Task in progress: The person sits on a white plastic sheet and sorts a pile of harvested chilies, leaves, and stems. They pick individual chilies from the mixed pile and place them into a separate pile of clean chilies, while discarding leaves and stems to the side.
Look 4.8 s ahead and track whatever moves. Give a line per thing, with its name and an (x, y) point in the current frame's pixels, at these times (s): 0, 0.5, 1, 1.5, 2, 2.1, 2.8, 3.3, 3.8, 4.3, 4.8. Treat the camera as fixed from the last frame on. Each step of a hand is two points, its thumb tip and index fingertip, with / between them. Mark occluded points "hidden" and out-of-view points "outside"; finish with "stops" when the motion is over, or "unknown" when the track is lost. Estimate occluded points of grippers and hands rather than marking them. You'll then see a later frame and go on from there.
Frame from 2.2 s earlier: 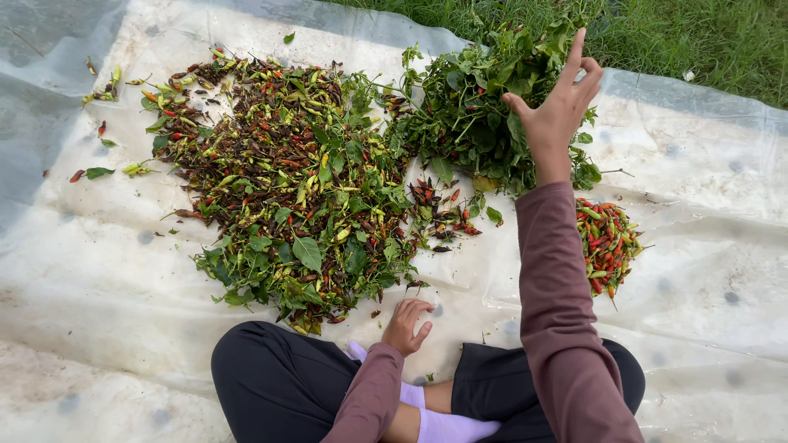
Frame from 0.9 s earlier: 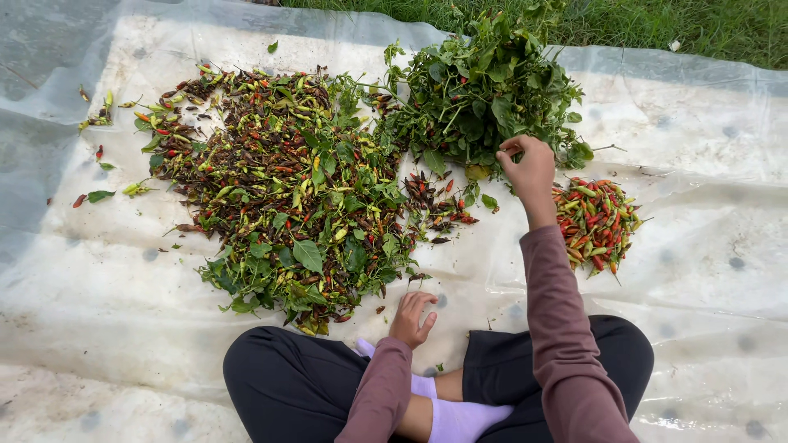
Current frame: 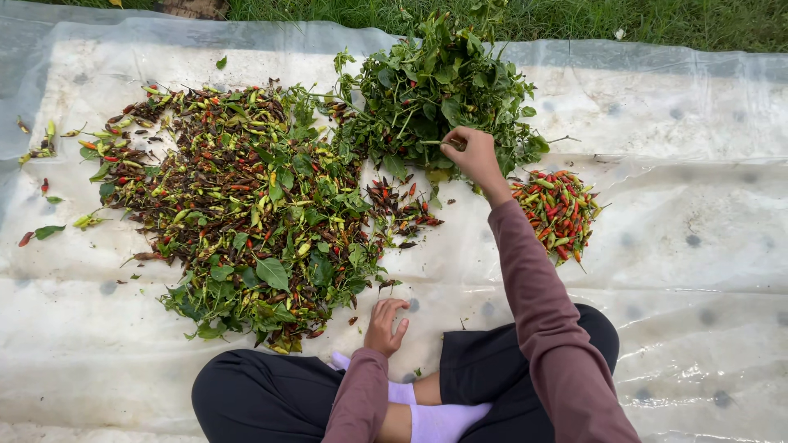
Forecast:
small red chili: hidden (506, 108) (487, 182) hidden hidden hidden hidden hidden hidden hidden hidden
bunch of leafy chili sprigs: (215, 285) (215, 285) (215, 285) (215, 285) (215, 285) (215, 285) (215, 285) (215, 285) (261, 220) (220, 237) (224, 261)
left hand: (406, 319)/(407, 306) (404, 317)/(406, 306) (406, 317)/(408, 304) (427, 287)/(436, 281) (435, 226)/(457, 206) (423, 228)/(445, 204) (314, 304)/(337, 277) (367, 276)/(369, 250) (261, 224)/(244, 207) (221, 225)/(194, 209) (237, 243)/(224, 223)
right hand: (443, 147)/(444, 142) (510, 94)/(500, 69) (495, 181)/(484, 149) (594, 219)/(621, 204) (583, 222)/(606, 195) (535, 242)/(536, 213) (483, 178)/(505, 141) (425, 275)/(417, 254) (423, 275)/(420, 254) stops

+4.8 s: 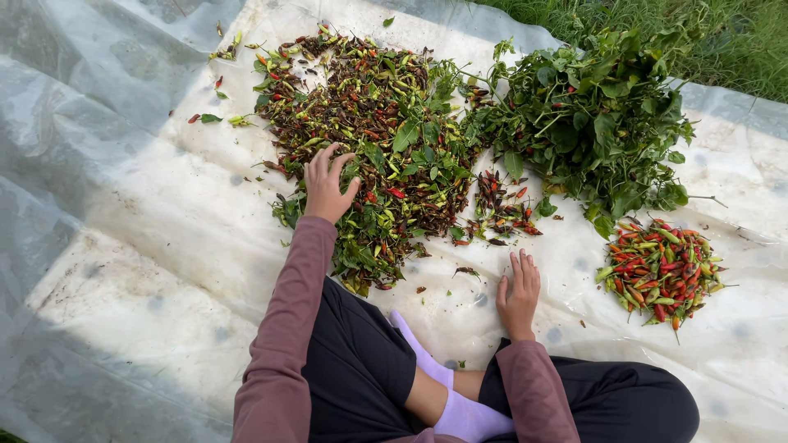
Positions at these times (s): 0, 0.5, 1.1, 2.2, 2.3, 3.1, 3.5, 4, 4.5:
bunch of leafy chili sprigs: (347, 185) (335, 221) (335, 221) (335, 199) (328, 187) (402, 211) (406, 222) (448, 239) (443, 237)
left hand: (356, 176)/(352, 155) (337, 207)/(338, 198) (363, 284)/(345, 221) (334, 209)/(334, 189) (326, 196)/(324, 171) (402, 217)/(391, 191) (412, 225)/(402, 206) (448, 250)/(442, 224) (437, 238)/(429, 214)
right hand: (505, 276)/(512, 254) (504, 276)/(510, 255) (506, 277)/(511, 256) (503, 278)/(509, 256) (503, 277)/(509, 256) (432, 218)/(419, 218) (428, 233)/(430, 229) (460, 256)/(465, 253) (486, 266)/(478, 262)

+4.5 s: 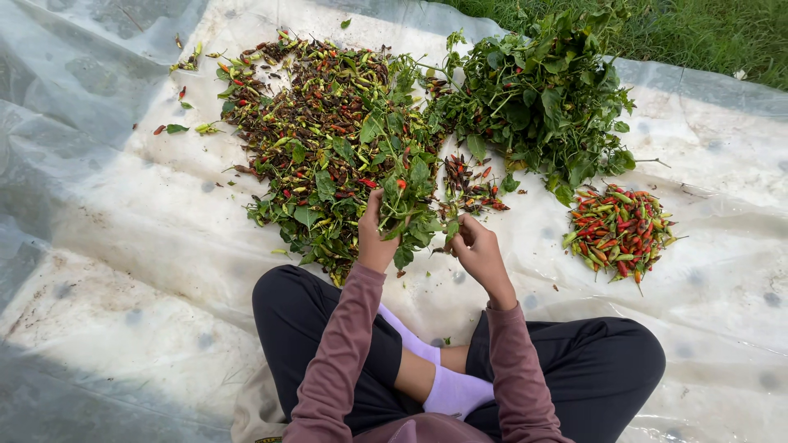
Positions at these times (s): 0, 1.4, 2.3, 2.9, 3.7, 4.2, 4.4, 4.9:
bunch of leafy chili sprigs: (410, 209) (406, 203) (396, 217) (400, 208) (409, 211) (383, 206) (376, 214) (376, 219)
few orange and green chilies: hidden hidden hidden hidden hidden (439, 244) (457, 243) (461, 241)
left hand: (407, 217)/(397, 194) (406, 217)/(408, 202) (393, 233)/(394, 208) (399, 239)/(405, 217) (384, 228)/(409, 216) (374, 236)/(382, 208) (367, 236)/(375, 209) (366, 235)/(375, 214)
right hand: (456, 237)/(448, 234) (425, 222)/(426, 230) (450, 206)/(444, 195) (411, 225)/(422, 218) (420, 241)/(417, 244) (438, 234)/(426, 213) (456, 229)/(449, 231) (455, 226)/(455, 215)

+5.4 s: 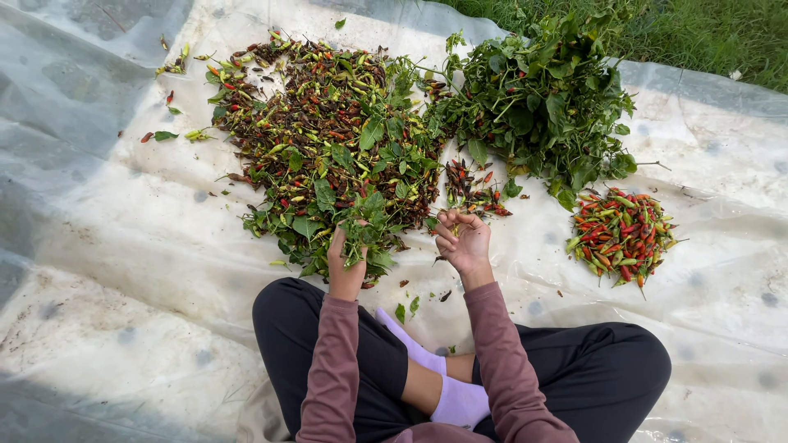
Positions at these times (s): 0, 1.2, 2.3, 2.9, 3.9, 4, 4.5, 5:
bunch of leafy chili sprigs: (367, 231) (336, 249) (576, 71) stops
few orange and green chilies: (453, 230) hidden (640, 256) hidden hidden hidden hidden hidden
left hand: (360, 240)/(364, 227) (315, 227)/(335, 224) (565, 120)/(583, 79) (525, 264)/(536, 238) (347, 292)/(353, 265) (349, 282)/(354, 258) (317, 238)/(311, 233) (289, 238)/(284, 235)
right hand: (462, 217)/(455, 218) (465, 235)/(457, 228) (670, 246)/(659, 234) (712, 231)/(695, 221) (369, 294)/(370, 291) (369, 298)/(369, 292) (391, 249)/(380, 249) (310, 241)/(287, 229)

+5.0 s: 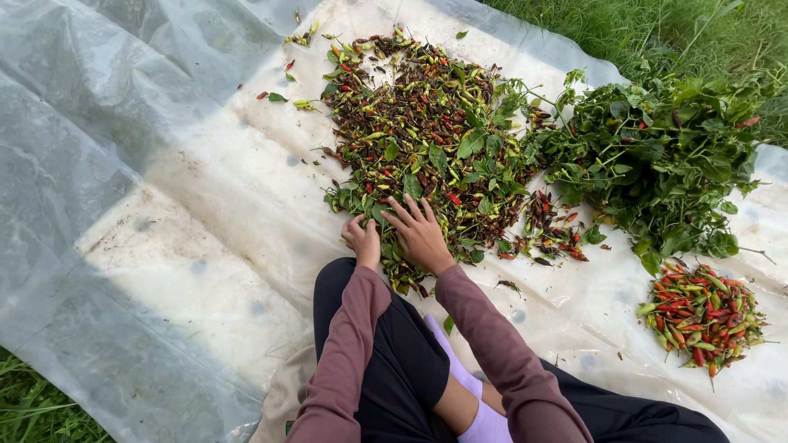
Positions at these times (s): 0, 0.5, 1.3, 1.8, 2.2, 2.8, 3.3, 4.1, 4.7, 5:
handful of red and green chilies: hidden hidden hidden hidden hidden hidden (443, 188) (449, 201) (425, 208) (420, 220)
left hand: (370, 221)/(364, 217) (425, 237)/(422, 222) (401, 236)/(417, 226) (462, 262)/(470, 241) (410, 220)/(417, 211) (404, 212)/(412, 202) (384, 205)/(382, 203) (386, 200)/(388, 199) (406, 205)/(401, 197) (372, 197)/(377, 191)
right hand: (396, 230)/(380, 213) (480, 215)/(473, 205) (444, 214)/(441, 210) (450, 192)/(445, 186) (440, 187)/(436, 188) (430, 201)/(440, 194) (440, 189)/(440, 183) (452, 202)/(452, 198) (430, 203)/(421, 202) (427, 214)/(417, 214)

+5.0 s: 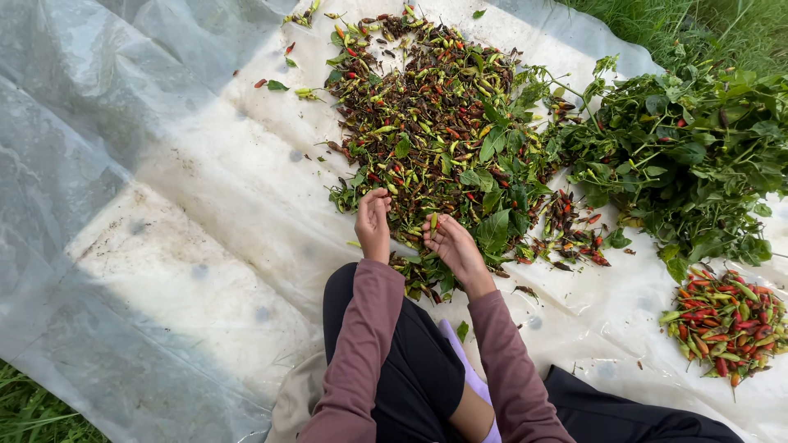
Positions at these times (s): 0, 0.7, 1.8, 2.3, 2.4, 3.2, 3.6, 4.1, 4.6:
handful of red and green chilies: (432, 224) (472, 229) (409, 189) (412, 212) (403, 204) (414, 196) (452, 210) (476, 211) hidden
left hand: (381, 200)/(385, 193) (337, 210)/(332, 199) (367, 203)/(363, 202) (364, 209)/(362, 206) (366, 212)/(364, 208) (343, 206)/(336, 203) (344, 208)/(336, 201) (363, 201)/(366, 192) (367, 204)/(373, 195)
right hand: (440, 218)/(429, 217) (476, 203)/(473, 225) (394, 185)/(399, 185) (403, 199)/(399, 197) (389, 200)/(394, 199) (399, 191)/(403, 188) (459, 203)/(449, 198) (479, 201)/(474, 201) (421, 234)/(423, 219)

